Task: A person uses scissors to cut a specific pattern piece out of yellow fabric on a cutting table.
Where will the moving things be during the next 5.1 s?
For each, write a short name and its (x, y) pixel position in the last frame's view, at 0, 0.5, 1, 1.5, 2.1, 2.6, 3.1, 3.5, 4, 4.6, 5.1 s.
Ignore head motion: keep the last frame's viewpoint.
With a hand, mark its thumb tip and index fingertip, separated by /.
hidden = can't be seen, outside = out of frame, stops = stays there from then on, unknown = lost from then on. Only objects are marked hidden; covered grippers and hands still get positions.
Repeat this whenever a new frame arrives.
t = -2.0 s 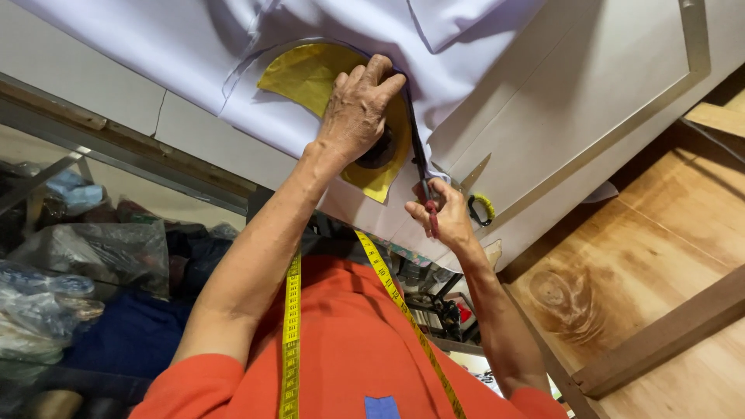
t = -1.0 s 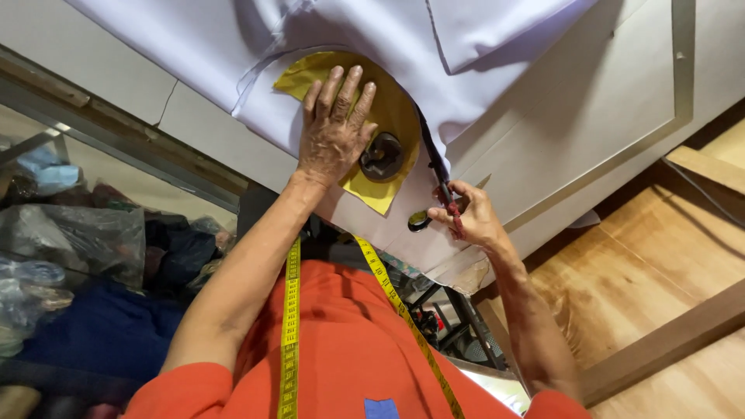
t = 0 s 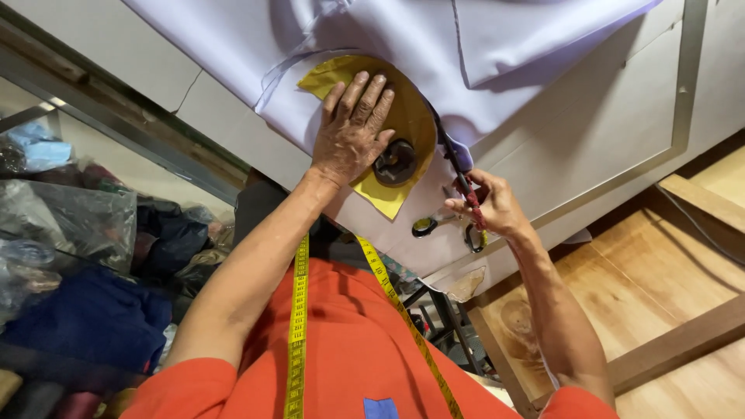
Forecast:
red-handled tailor's shears: (461, 176) (468, 162) (463, 143) (460, 133) (461, 119) (460, 106) (462, 96) (455, 82) (443, 61) (418, 38) (408, 27)
left hand: (394, 130)/(393, 89) (391, 130)/(393, 91) (388, 127)/(384, 79) (389, 132)/(375, 68) (389, 127)/(369, 75) (391, 127)/(362, 74) (392, 124)/(357, 74) (392, 125)/(355, 75) (401, 131)/(336, 63) (394, 124)/(341, 80) (396, 121)/(338, 78)
right hand: (447, 205)/(450, 187) (457, 194)/(459, 172) (454, 178)/(458, 158) (451, 171)/(456, 148) (456, 155)/(457, 130) (458, 147)/(458, 118) (461, 136)/(460, 103) (458, 127)/(459, 88) (460, 111)/(460, 70) (456, 81)/(448, 42) (446, 64)/(442, 29)

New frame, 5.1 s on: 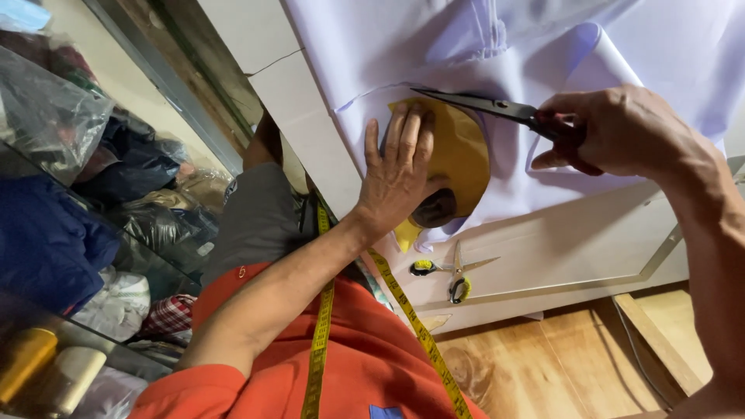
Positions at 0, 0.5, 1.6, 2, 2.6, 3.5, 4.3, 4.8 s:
red-handled tailor's shears: (514, 112) (503, 101) (473, 90) (467, 82) (519, 240) (374, 305) (282, 299) (277, 299)
yellow curved pattern piece: (446, 156) (446, 156) (446, 156) (446, 156) (446, 156) (446, 156) (432, 175) (435, 151)
round dark metal weight: (434, 206) (434, 206) (434, 206) (434, 206) (434, 206) (434, 206) (443, 209) (468, 172)
large lavender fabric: (495, 55) (495, 55) (495, 55) (495, 55) (495, 55) outside outside outside
curved lavender fabric piece: hidden hidden hidden hidden hidden (393, 162) (393, 172) (412, 190)
left hand: (455, 178)/(428, 123) (449, 180)/(430, 121) (447, 181)/(431, 124) (448, 183)/(433, 123) (409, 159)/(429, 120) (521, 129)/(545, 142) (426, 178)/(467, 200) (414, 172)/(461, 155)
right hand: (535, 163)/(543, 129) (533, 146)/(534, 107) (508, 140)/(514, 102) (517, 105)/(495, 93) (511, 299)/(536, 272) (339, 317)/(348, 314) (247, 290)/(264, 287) (241, 293)/(263, 291)

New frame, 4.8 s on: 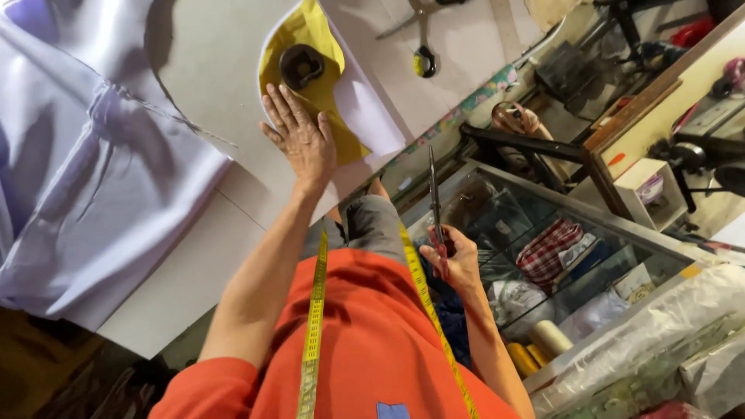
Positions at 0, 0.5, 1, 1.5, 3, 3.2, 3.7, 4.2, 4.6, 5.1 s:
red-handled tailor's shears: (438, 219) (420, 224) (433, 209) (426, 209) (405, 182) (403, 184) (397, 182) (397, 182) (450, 188) (439, 180)
left hand: (321, 116)/(284, 89) (346, 187)/(359, 156) (348, 187)/(360, 158) (349, 183)/(354, 156) (351, 185)/(352, 154) (350, 184)/(352, 154) (351, 183)/(351, 153) (356, 178)/(353, 151) (354, 173)/(354, 151) (353, 172)/(354, 151)
right hand: (421, 249)/(430, 229) (413, 250)/(417, 234) (421, 236)/(429, 218) (416, 234)/(420, 211) (412, 217)/(414, 201) (409, 219)/(411, 204) (401, 218)/(404, 201) (399, 216)/(407, 205) (443, 228)/(456, 201) (436, 216)/(448, 184)

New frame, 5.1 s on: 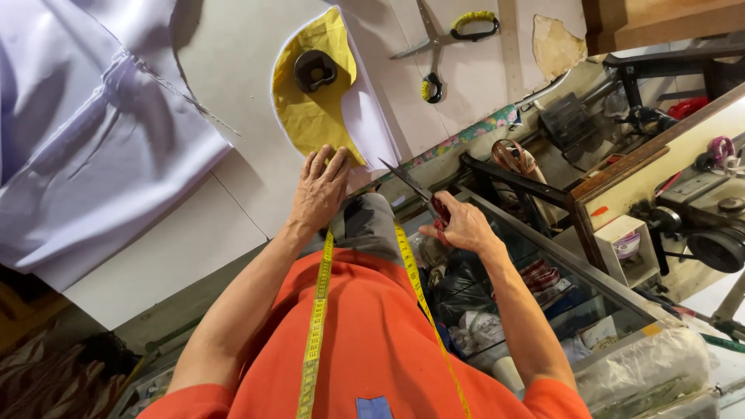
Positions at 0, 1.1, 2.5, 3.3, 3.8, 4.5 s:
red-handled tailor's shears: (427, 199) (383, 191) (370, 183) (361, 173) (358, 170) (356, 171)
round dark metal weight: (314, 71) (314, 71) (314, 71) (319, 61) (324, 57) (318, 63)
left hand: (346, 178)/(350, 158) (341, 180)/(348, 158) (334, 167)/(338, 150) (331, 82)/(340, 66) (322, 84)/(343, 70) (318, 99)/(343, 70)
right hand: (419, 233)/(435, 204) (381, 227)/(390, 218) (363, 211)/(372, 202) (349, 200)/(361, 197) (340, 188)/(353, 183) (342, 189)/(355, 184)

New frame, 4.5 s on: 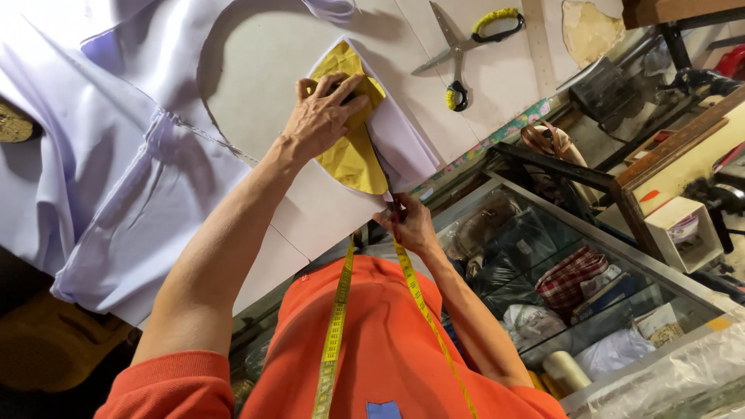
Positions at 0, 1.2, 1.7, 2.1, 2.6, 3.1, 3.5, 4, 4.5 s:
red-handled tailor's shears: (389, 196) (388, 206) (384, 205) (378, 200) (372, 174) (372, 166) (375, 165) (422, 156) (448, 157)
yellow curved pattern piece: (346, 126) (353, 138) (355, 142) (354, 141) (350, 133) (349, 129) (346, 131) (357, 146) (327, 138)
round dark metal weight: (340, 93) (340, 113) (344, 121) hidden hidden hidden hidden hidden hidden
curved lavender fabric piece: (382, 126) (387, 130) (388, 130) (388, 128) (384, 143) (383, 144) (382, 144) (386, 124) (363, 112)
small lavender fabric scrap: hidden hidden hidden hidden hidden hidden (420, 131) (438, 131) (411, 110)
left hand: (345, 130)/(366, 99) (350, 147)/(364, 102) (365, 140)/(364, 108) (364, 133)/(363, 104) (348, 137)/(365, 103) (357, 138)/(367, 104) (344, 140)/(368, 101) (352, 142)/(361, 105) (323, 124)/(335, 85)
right hand: (377, 215)/(389, 207) (374, 214)/(389, 210) (368, 209)/(389, 210) (363, 204)/(384, 207) (353, 202)/(367, 202) (348, 191)/(362, 192) (344, 190)/(366, 193) (413, 190)/(428, 174) (439, 196)/(454, 196)

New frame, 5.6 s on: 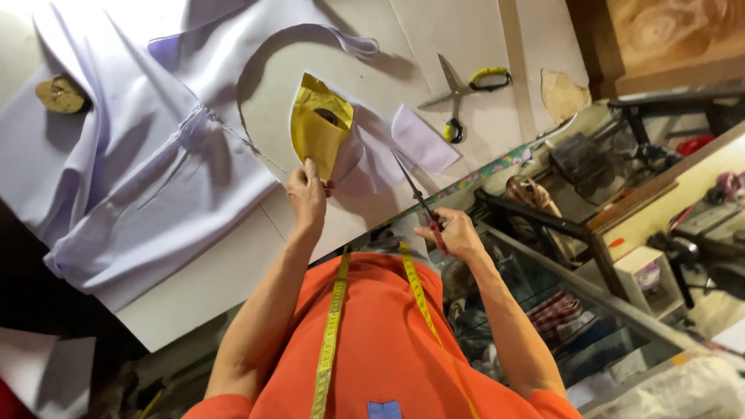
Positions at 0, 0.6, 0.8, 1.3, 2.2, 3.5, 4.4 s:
red-handled tailor's shears: (421, 200) (470, 150) (481, 144) (489, 145) (490, 173) (440, 174) (426, 173)
yellow curved pattern piece: (317, 130) (333, 144) (334, 143) (345, 138) (337, 147) stops
curved lavender fabric piece: (361, 149) (377, 130) (380, 126) (387, 120) (376, 130) stops
small lavender fabric scrap: (421, 141) (440, 121) (448, 117) (446, 118) stops
left hand: (309, 160)/(319, 175) (364, 172)/(338, 153) (373, 158)/(343, 146) (413, 167)/(394, 152) (383, 178)/(368, 159) stops
right hand: (418, 233)/(432, 232) (479, 189)/(485, 176) (493, 183)/(499, 170) (498, 177)/(501, 162) (512, 196)/(503, 188) (458, 205)/(456, 187) (442, 206)/(444, 190)

